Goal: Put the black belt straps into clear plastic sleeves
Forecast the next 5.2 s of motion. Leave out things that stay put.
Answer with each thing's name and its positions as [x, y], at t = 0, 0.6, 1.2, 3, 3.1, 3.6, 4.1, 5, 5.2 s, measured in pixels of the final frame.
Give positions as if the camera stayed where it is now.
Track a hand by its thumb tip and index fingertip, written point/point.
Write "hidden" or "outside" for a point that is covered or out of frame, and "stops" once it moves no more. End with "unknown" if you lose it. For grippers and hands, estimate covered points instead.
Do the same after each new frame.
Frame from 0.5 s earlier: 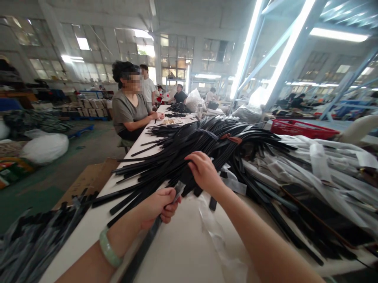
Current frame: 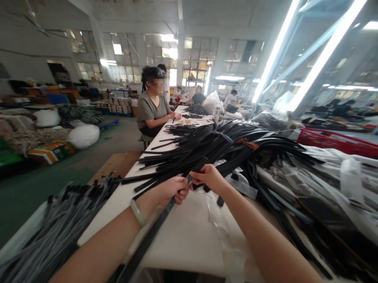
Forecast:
black belt strap: [161, 220] [110, 209] [40, 254] hidden hidden hidden hidden hidden hidden
clear plastic sleeve: [158, 223] [116, 204] [38, 259] hidden hidden hidden hidden hidden hidden
clear plastic sleeve: hidden hidden hidden [140, 211] [164, 212] [186, 181] [189, 178] [182, 203] [177, 201]
left hand: [192, 179]/[191, 188] [94, 234]/[95, 240] [64, 202]/[56, 194] [157, 191]/[157, 185] [177, 180]/[175, 176] [193, 166]/[192, 164] [189, 169]/[189, 174] [191, 173]/[186, 166] [187, 171]/[182, 164]
right hand: [189, 172]/[192, 176] [200, 168]/[199, 166] [200, 168]/[200, 169] [185, 181]/[172, 197] [187, 182]/[171, 196] [198, 157]/[191, 172] [202, 159]/[203, 155] [187, 175]/[188, 167] [200, 168]/[199, 164]

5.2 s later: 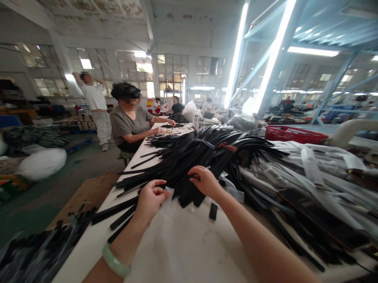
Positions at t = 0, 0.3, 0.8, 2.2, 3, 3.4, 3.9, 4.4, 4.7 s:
clear plastic sleeve: [165, 232] [165, 237] [165, 236] [163, 233] [162, 232] [162, 233] [162, 232] [168, 222] [168, 228]
left hand: [173, 192]/[166, 183] [174, 195]/[167, 187] [172, 194]/[166, 186] [173, 195]/[167, 188] [172, 194]/[167, 188] [173, 194]/[167, 189] [175, 197]/[171, 189] [174, 200]/[174, 191] [178, 201]/[177, 191]
right hand: [187, 184]/[185, 179] [190, 190]/[188, 186] [188, 176]/[188, 181] [187, 177]/[188, 182] [186, 179]/[187, 183] [186, 179]/[187, 183] [183, 188]/[185, 190] [189, 187]/[191, 188] [184, 192]/[188, 193]

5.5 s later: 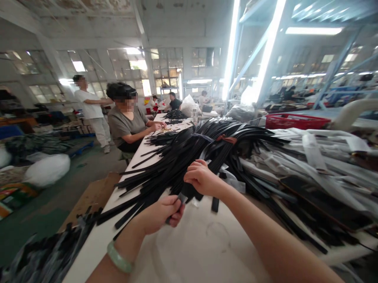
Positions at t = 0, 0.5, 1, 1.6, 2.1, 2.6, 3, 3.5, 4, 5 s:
black belt strap: [201, 157] [201, 161] [189, 180] [185, 179] [182, 184] [180, 191] [164, 223] [157, 244] hidden hidden
clear plastic sleeve: [168, 224] [165, 230] [161, 231] [166, 223] [168, 225] [164, 232] [162, 232] [155, 252] hidden hidden
left hand: [185, 203]/[180, 212] [186, 198]/[181, 208] [183, 196]/[181, 208] [181, 192]/[180, 202] [181, 192]/[184, 203] [183, 191]/[183, 202] [179, 187]/[179, 198] [179, 195]/[177, 200] unknown
right hand: [189, 180]/[187, 186] [188, 175]/[193, 179] [183, 177]/[191, 182] [182, 173]/[185, 173] [177, 173]/[177, 182] [183, 169]/[184, 178] [177, 177]/[185, 187] [174, 185]/[177, 190] [178, 196]/[176, 192] [179, 196]/[171, 187]

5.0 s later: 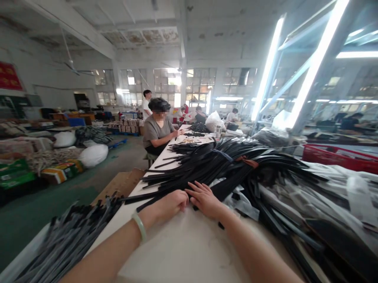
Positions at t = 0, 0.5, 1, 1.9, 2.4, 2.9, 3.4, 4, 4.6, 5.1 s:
black belt strap: hidden [212, 183] [210, 185] [215, 172] [233, 179] [229, 179] [225, 180] [220, 171] [208, 190] [205, 194]
clear plastic sleeve: hidden hidden hidden [171, 227] [166, 234] [159, 237] [166, 238] [172, 231] [179, 228] [181, 222]
right hand: [191, 200]/[185, 190] [192, 195]/[186, 189] [191, 201]/[186, 197] [195, 191]/[190, 189] [192, 203]/[192, 203] [201, 200]/[204, 203] [195, 205]/[197, 209] [207, 185]/[216, 194] [202, 181]/[207, 192] [200, 183]/[208, 193]

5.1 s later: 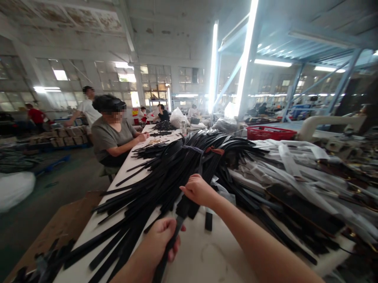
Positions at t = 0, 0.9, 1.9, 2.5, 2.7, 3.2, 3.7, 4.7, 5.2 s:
black belt strap: [186, 203] [184, 220] [173, 231] [172, 215] [169, 215] [156, 262] hidden hidden hidden
clear plastic sleeve: [164, 259] [165, 276] outside [150, 273] [150, 267] [151, 279] hidden hidden hidden
left hand: [179, 216]/[181, 229] [183, 222]/[186, 242] [176, 215]/[179, 234] [175, 214]/[176, 229] [172, 213]/[174, 225] [171, 213]/[172, 224] unknown
right hand: [178, 192]/[189, 200] [172, 204]/[189, 209] [167, 203]/[181, 211] [184, 178]/[185, 179] [189, 168]/[184, 176] [167, 197]/[171, 206] [167, 213]/[166, 213] [183, 194]/[172, 185] [191, 180]/[183, 168]

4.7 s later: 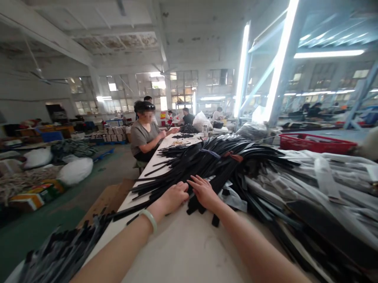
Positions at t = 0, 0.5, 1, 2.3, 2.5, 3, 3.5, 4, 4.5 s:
clear plastic sleeve: hidden hidden hidden [109, 240] [165, 215] [151, 222] [157, 234] [156, 237] [156, 234]
black belt strap: hidden hidden hidden [207, 181] [208, 179] [211, 174] stops
left hand: [185, 199]/[186, 202] [201, 197]/[203, 198] [213, 186]/[214, 186] [120, 237]/[118, 228] [178, 203]/[176, 202] [162, 183]/[160, 184] [172, 192]/[175, 192] [173, 195]/[172, 195] [175, 196]/[172, 196]
right hand: [196, 190]/[187, 181] [203, 179]/[197, 167] [220, 162]/[218, 154] [184, 207]/[180, 200] [178, 210]/[177, 209] [187, 188]/[189, 194] [189, 182]/[191, 188] [187, 187]/[190, 193] [185, 192]/[191, 197]

